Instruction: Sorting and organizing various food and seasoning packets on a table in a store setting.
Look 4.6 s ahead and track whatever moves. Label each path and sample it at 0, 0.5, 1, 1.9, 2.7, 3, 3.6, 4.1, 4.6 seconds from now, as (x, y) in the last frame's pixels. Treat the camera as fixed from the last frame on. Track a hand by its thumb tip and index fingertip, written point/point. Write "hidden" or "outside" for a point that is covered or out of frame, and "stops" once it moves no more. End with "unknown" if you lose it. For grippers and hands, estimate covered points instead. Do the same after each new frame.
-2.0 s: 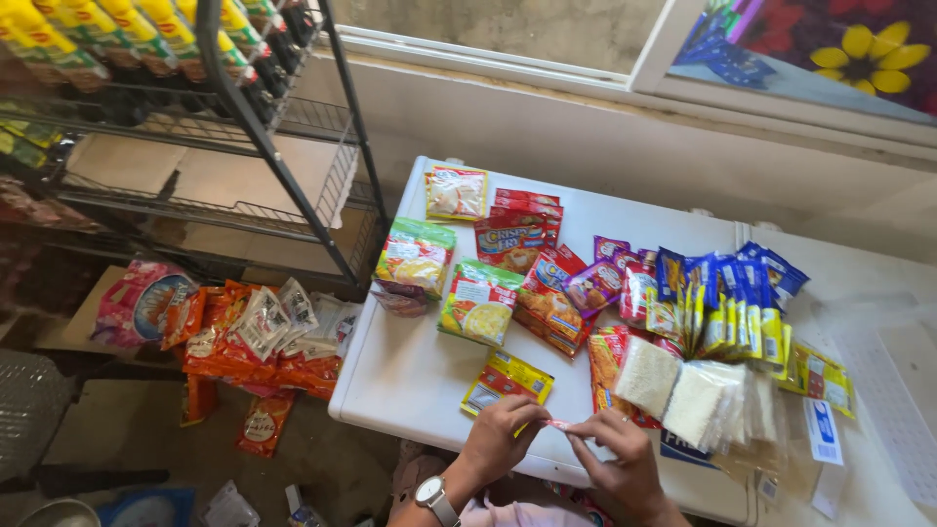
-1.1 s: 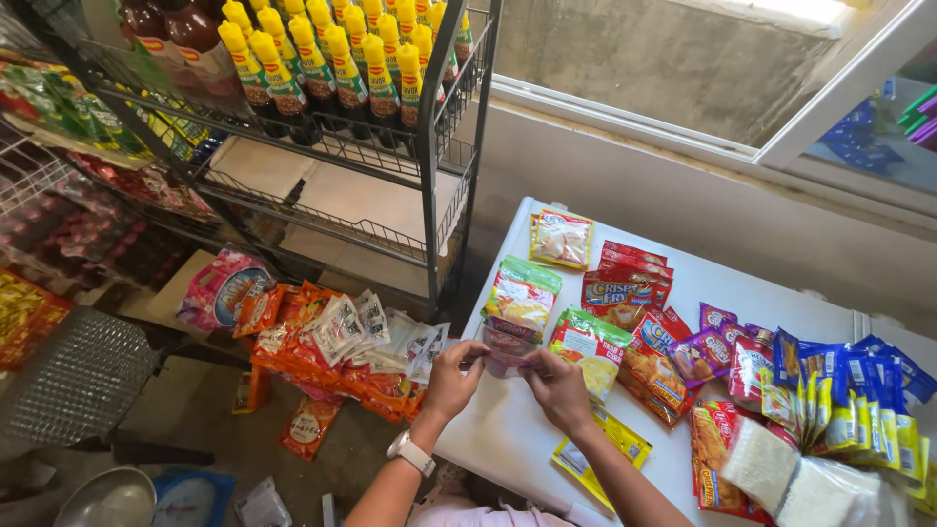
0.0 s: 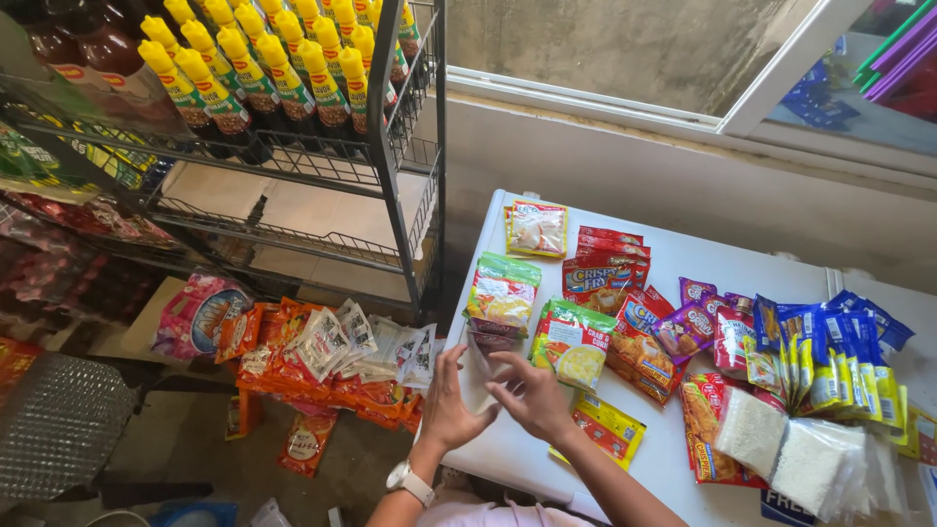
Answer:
purple gravy sachet: (488, 360) (482, 382) (495, 354) stops
purple gravy sachet: (684, 331) (684, 331) (684, 331) (684, 331) (684, 331) (691, 336) (720, 355) (565, 389) (495, 371)
left hand: (495, 399)/(464, 344) (470, 387)/(470, 375) (476, 353)/(477, 340) (489, 279)/(467, 256) (699, 269)/(672, 235) (715, 283)/(696, 251) (685, 343)/(686, 346) (548, 372)/(540, 362) (483, 376)/(476, 363)
right hand: (490, 387)/(492, 358) (501, 379)/(486, 361) (514, 358)/(513, 355) (668, 323)/(671, 317) (665, 339)/(705, 295) (660, 359)/(707, 301) (712, 353)/(704, 331) (571, 384)/(563, 369) (513, 381)/(513, 374)

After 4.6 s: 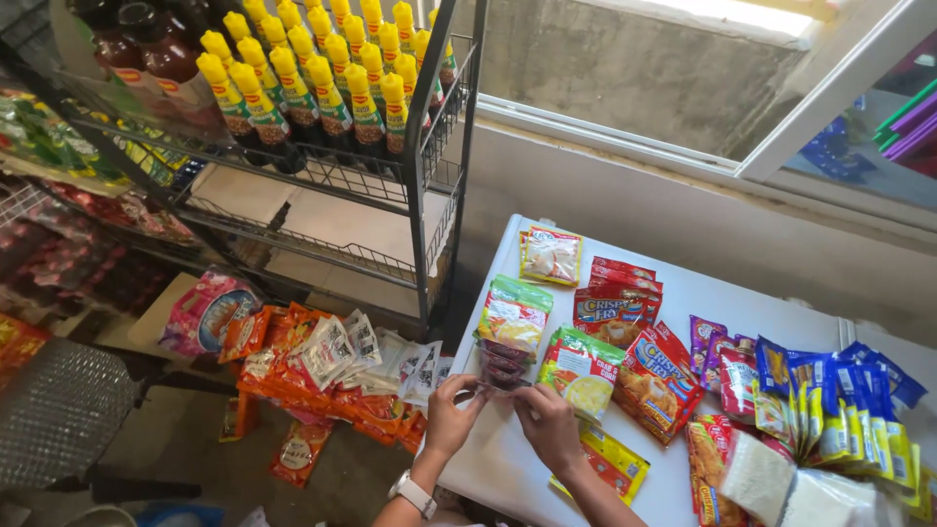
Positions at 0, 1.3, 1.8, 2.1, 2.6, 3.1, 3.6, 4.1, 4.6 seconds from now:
purple gravy sachet: (499, 389) (493, 387) (491, 409) (491, 409) (493, 401) (488, 391) stops
left hand: (487, 394)/(480, 381) (490, 401)/(480, 353) (471, 413)/(444, 367) (466, 414)/(463, 389) (466, 392)/(466, 386) (462, 381)/(466, 376) (469, 392)/(467, 367) (474, 396)/(467, 369) (477, 399)/(466, 364)
right hand: (516, 401)/(517, 394) (510, 410)/(525, 385) (538, 439)/(548, 416) (573, 448)/(573, 427) (504, 407)/(515, 394) stops

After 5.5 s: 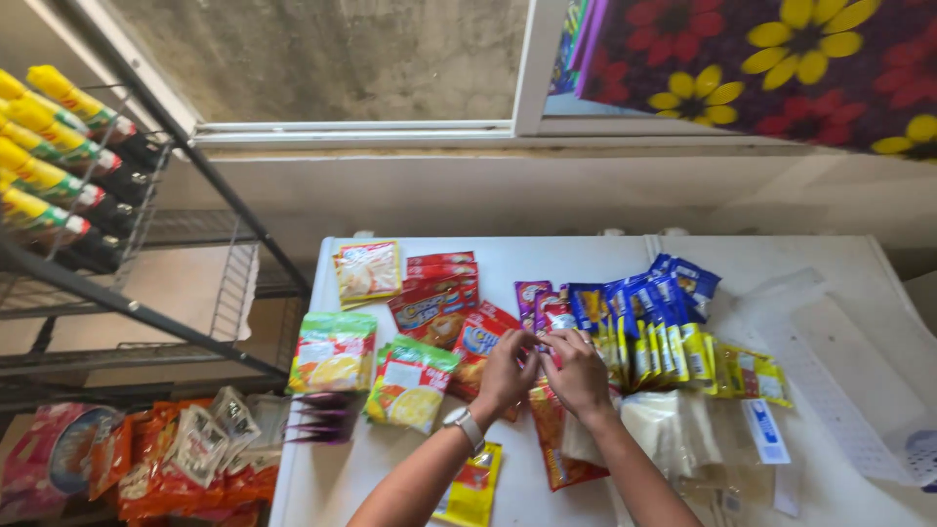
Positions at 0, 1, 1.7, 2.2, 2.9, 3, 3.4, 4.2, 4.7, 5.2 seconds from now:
purple gravy sachet: (545, 309) (532, 306) (458, 387) (365, 449) (330, 447) (328, 445) (332, 438) (337, 438) (320, 442) (320, 442)
left hand: (538, 353)/(539, 342) (524, 324)/(519, 326) (452, 391)/(457, 381) (354, 463)/(342, 447) (310, 458)/(303, 436) (314, 456)/(301, 435) (336, 457)/(303, 433) (339, 457)/(302, 432) (327, 475)/(293, 471) (466, 385)/(462, 375)
right hand: (545, 353)/(545, 340) (548, 331)/(549, 313) (483, 385)/(474, 381) (394, 445)/(384, 440) (357, 444)/(359, 438) (354, 445)/(355, 439) (351, 442)/(354, 434) (358, 445)/(363, 430) (372, 457)/(378, 448) (480, 356)/(479, 348)

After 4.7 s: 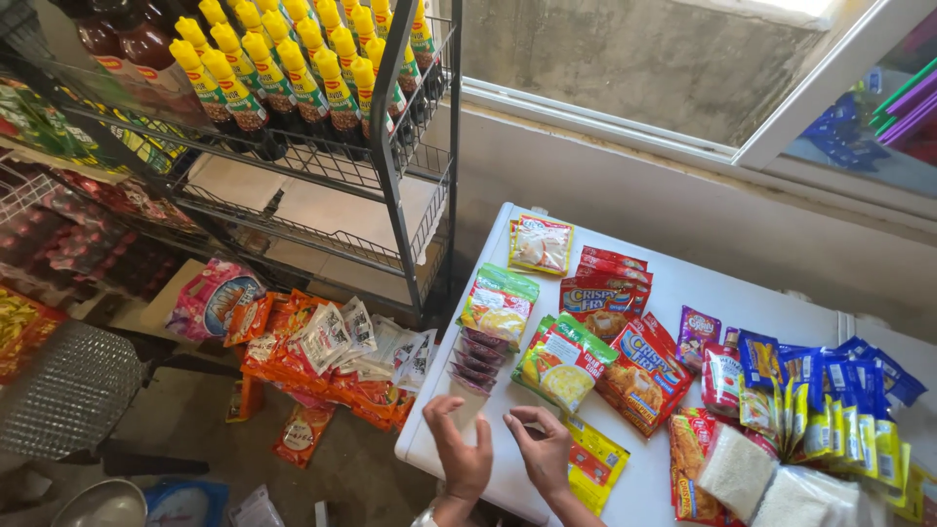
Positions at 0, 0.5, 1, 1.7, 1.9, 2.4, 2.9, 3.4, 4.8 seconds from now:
purple gravy sachet: (697, 335) (697, 335) (681, 336) (647, 319) (592, 324) (496, 398) (467, 428) (458, 405) (459, 397)
left hand: (477, 417)/(454, 400) (642, 391)/(641, 380) (687, 380)/(682, 372) (629, 329)/(582, 309) (566, 339)/(569, 339) (468, 400)/(467, 389) (437, 420)/(445, 411) (459, 410)/(438, 383) (467, 407)/(440, 375)
right hand: (508, 418)/(513, 413) (645, 369)/(645, 361) (674, 337)/(702, 319) (652, 292)/(646, 287) (593, 293)/(588, 294) (502, 393)/(499, 385) (474, 443)/(473, 434) (475, 416)/(473, 403) (479, 407)/(483, 401)

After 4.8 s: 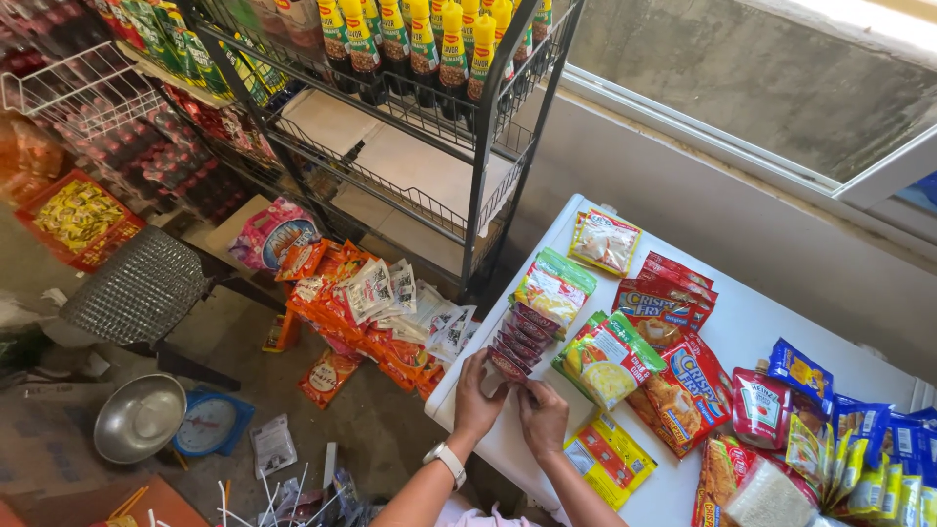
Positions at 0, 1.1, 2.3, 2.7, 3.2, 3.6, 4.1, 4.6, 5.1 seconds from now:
purple gravy sachet: hidden hidden hidden hidden hidden (761, 424) (742, 393) (780, 392) (693, 470)
red Heinz ketchup pouch: (760, 407) (760, 407) (760, 407) (735, 418) (750, 400) (746, 404) (712, 386) (723, 387) (723, 387)
left hand: (508, 384)/(488, 347) (496, 390)/(480, 350) (641, 471)/(653, 462) (681, 462)/(690, 454) (660, 454)/(665, 450) (685, 469)/(688, 462) (690, 475)/(690, 466) (696, 467)/(695, 461) (685, 431)/(687, 437)
right hand: (519, 387)/(524, 382) (518, 391)/(522, 379) (710, 434)/(711, 423) (749, 405)/(772, 383) (737, 397)/(806, 371) (763, 394)/(801, 379) (728, 402)/(750, 394) (794, 400)/(780, 400) (705, 451)/(689, 436)

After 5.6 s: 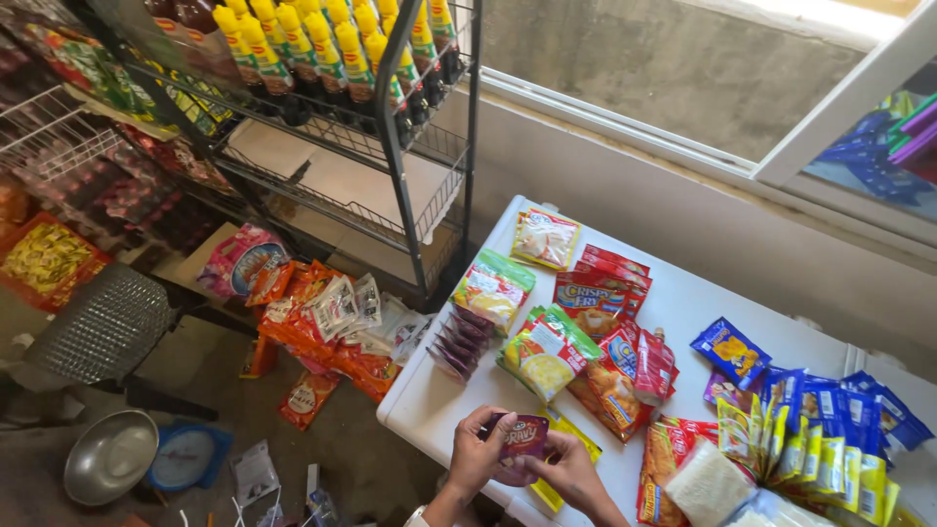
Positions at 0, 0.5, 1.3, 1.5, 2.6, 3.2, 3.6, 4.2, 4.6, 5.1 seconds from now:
purple gravy sachet: (517, 446) (479, 415) (446, 389) (443, 382) stops
purple gravy sachet: (726, 392) (726, 392) (726, 392) (726, 392) (726, 392) (726, 392) (726, 392) (719, 393) (715, 393) (707, 393)
left hand: (516, 417)/(513, 425) (478, 423)/(468, 398) (450, 399)/(435, 370) (448, 392)/(433, 368) (446, 387)/(431, 359) (495, 426)/(493, 414) (553, 435)/(552, 427) (663, 444)/(659, 436) (647, 438)/(644, 433) (648, 444)/(645, 442)
right hand: (521, 459)/(517, 447) (492, 429)/(488, 413) (468, 403)/(471, 399) (466, 397)/(469, 394) (466, 393)/(469, 390) (488, 399)/(491, 389) (558, 397)/(559, 389) (726, 388)/(727, 386) (705, 391)/(701, 394) (742, 395)/(737, 403)

